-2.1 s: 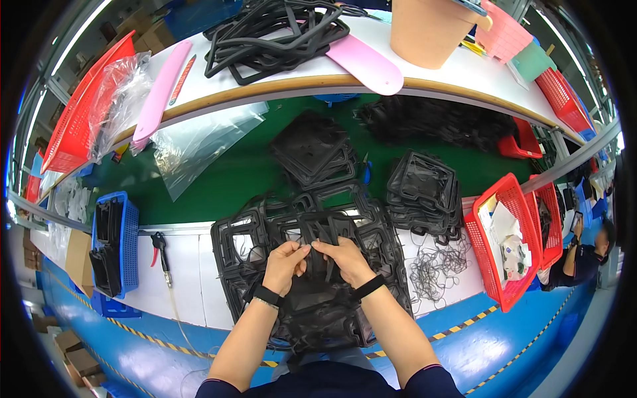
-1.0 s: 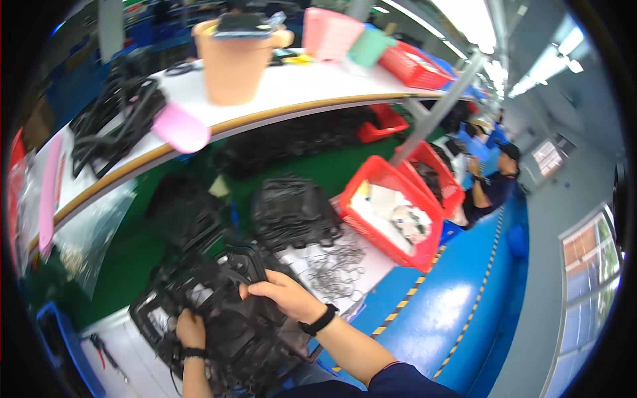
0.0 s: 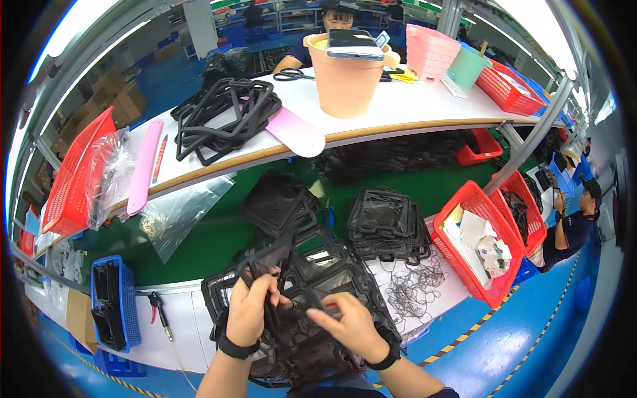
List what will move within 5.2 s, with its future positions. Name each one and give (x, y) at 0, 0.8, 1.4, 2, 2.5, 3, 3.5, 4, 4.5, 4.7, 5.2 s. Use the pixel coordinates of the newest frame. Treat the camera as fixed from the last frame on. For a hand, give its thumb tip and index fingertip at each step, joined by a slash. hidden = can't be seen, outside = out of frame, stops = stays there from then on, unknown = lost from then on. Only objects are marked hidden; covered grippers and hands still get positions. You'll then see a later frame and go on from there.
bunch of black rubber gaskets with membranes: (267, 271) (267, 193) (274, 202) stops
tangle of black rubber trimmings: (304, 343) (304, 343) (304, 343) (261, 330) (278, 349) (280, 370) outside (279, 397) (462, 285) (410, 283) (410, 283)
single notched black rubber gasket: hidden hidden hidden hidden hidden (226, 351) (226, 351) (226, 351) (261, 345) (252, 344) (191, 328)
left hand: (266, 278)/(276, 272) (258, 196)/(257, 195) (236, 352)/(227, 352) (220, 297)/(238, 300) (258, 359)/(261, 354) outside outside outside (255, 355)/(249, 357) (249, 352)/(247, 353) (181, 339)/(182, 338)
right hand: (314, 318)/(327, 301) (325, 282)/(323, 283) (307, 339)/(312, 321) (256, 381)/(253, 376) (271, 377)/(275, 342) (282, 346)/(279, 340) (281, 341)/(302, 334) outside (480, 276)/(482, 262) (443, 285)/(453, 269) (304, 360)/(302, 349)

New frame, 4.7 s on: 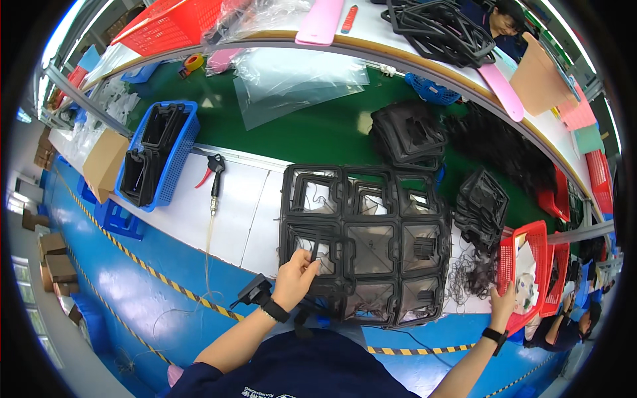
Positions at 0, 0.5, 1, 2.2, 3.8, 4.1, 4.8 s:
single notched black rubber gasket: (323, 256) (251, 209) stops
bunch of black rubber gaskets with membranes: hidden hidden (313, 301) (312, 304) (315, 254) (421, 230) (313, 209)
left hand: (316, 263)/(311, 263) (233, 217)/(233, 218) (290, 300)/(288, 297) (293, 308)/(293, 312) (287, 249)/(286, 253) (278, 235)/(274, 237) (291, 208)/(295, 210)
right hand: (494, 288)/(506, 280) (371, 294)/(374, 282) (299, 307)/(302, 298) (296, 314)/(299, 314) (298, 250)/(298, 250) (441, 241)/(434, 237) (297, 197)/(301, 200)

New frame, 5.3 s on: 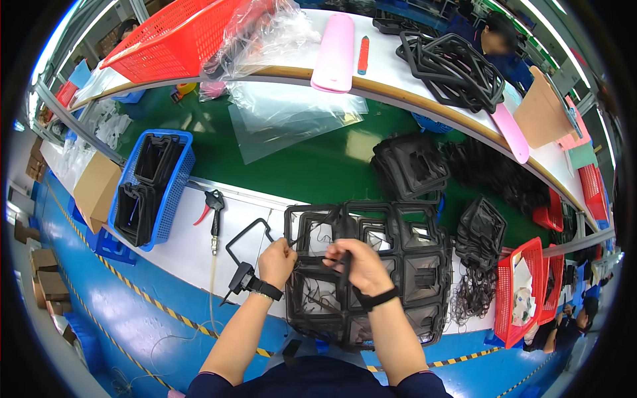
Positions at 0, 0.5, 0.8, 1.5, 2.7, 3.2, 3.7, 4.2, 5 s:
bunch of black rubber gaskets with membranes: (344, 274) (524, 301) (479, 311) (384, 226) (501, 278) (371, 282) (360, 281) (358, 281) (492, 318)
left hand: (293, 253)/(288, 252) (289, 245)/(285, 246) (287, 254)/(281, 250) (346, 228)/(342, 229) (328, 230)/(322, 222) (337, 283)/(330, 280) (336, 280)/(336, 283) (345, 289)/(342, 291) (323, 276)/(320, 272)
right hand: (344, 238)/(342, 251) (544, 287)/(537, 291) (494, 294)/(485, 303) (366, 218)/(372, 221) (526, 269)/(514, 268) (372, 284)/(374, 288) (352, 282)/(351, 284) (352, 284)/(353, 287) (523, 326)/(518, 319)

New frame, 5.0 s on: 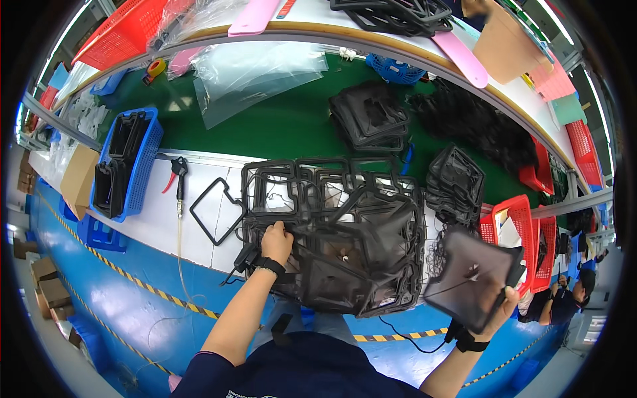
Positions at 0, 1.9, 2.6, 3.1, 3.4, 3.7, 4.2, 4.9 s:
bunch of black rubber gaskets with membranes: (473, 279) (372, 114) (372, 106) stops
bunch of black rubber gaskets with membranes: hidden (326, 281) (326, 281) (326, 281) (326, 286) (324, 288) (324, 289) (437, 315)
left hand: (286, 233)/(282, 229) (345, 97)/(345, 99) (342, 109)/(325, 102) (293, 297)/(286, 296) (303, 301)/(301, 298) (300, 300)/(299, 298) (298, 300)/(297, 299) (277, 295)/(272, 295)
right hand: (508, 288)/(502, 280) (415, 169)/(416, 158) (373, 296)/(368, 291) (325, 309)/(319, 305) (315, 303)/(315, 298) (306, 307)/(308, 300) (304, 302)/(305, 301) (478, 318)/(469, 317)

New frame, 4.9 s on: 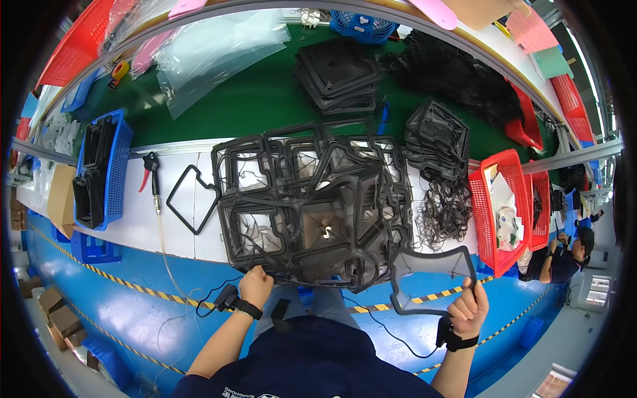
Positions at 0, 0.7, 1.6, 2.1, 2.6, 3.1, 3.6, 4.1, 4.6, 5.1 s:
bunch of black rubber gaskets with membranes: (433, 282) (371, 257) (377, 257) (476, 260) (382, 240) (382, 241) (377, 242) (507, 244) (389, 218) (363, 218)
left hand: (265, 277)/(260, 277) (334, 265)/(328, 258) (334, 275)/(331, 277) (330, 295)/(319, 287) (341, 254)/(337, 249) (348, 257)/(349, 257) (347, 260)/(346, 264) (318, 260)/(313, 257) (319, 221)/(320, 219) (333, 223)/(332, 224)
right hand: (478, 282)/(468, 282) (369, 276)/(368, 275) (380, 273)/(374, 269) (504, 258)/(500, 262) (360, 252)/(356, 251) (357, 257)/(357, 254) (354, 262)/(357, 258) (532, 238)/(527, 232) (381, 235)/(380, 225) (339, 227)/(340, 225)

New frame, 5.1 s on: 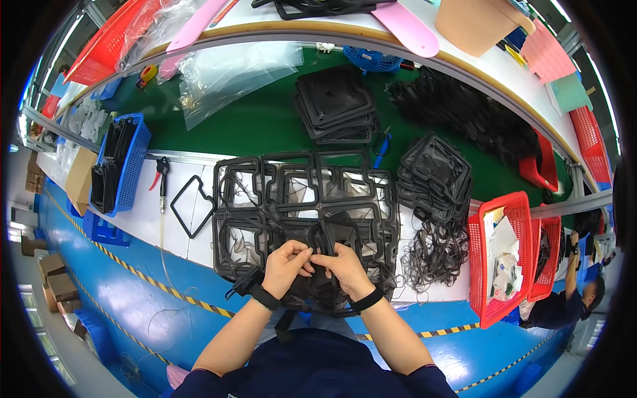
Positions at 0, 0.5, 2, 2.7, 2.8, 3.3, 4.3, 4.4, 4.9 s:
bunch of black rubber gaskets with membranes: (333, 251) (413, 258) (561, 300) (320, 178) (319, 168) (338, 97) (329, 94) stops
tangle of black rubber trimmings: (307, 289) (307, 272) (319, 272) (307, 276) (307, 276) (307, 276) (403, 360) (447, 390) (437, 331)
left hand: (308, 251)/(308, 252) (291, 246)/(287, 240) (355, 281)/(353, 277) (288, 178)/(301, 169) (284, 151)/(298, 146) (307, 80)/(314, 82) (274, 112)/(271, 101) (257, 160)/(258, 148) (220, 251)/(221, 246)
right hand: (313, 255)/(317, 254) (447, 271)/(441, 260) (591, 308)/(588, 296) (362, 226)/(364, 211) (376, 201)/(342, 208) (369, 138)/(381, 131) outside/(453, 395) outside (446, 346)/(448, 344)

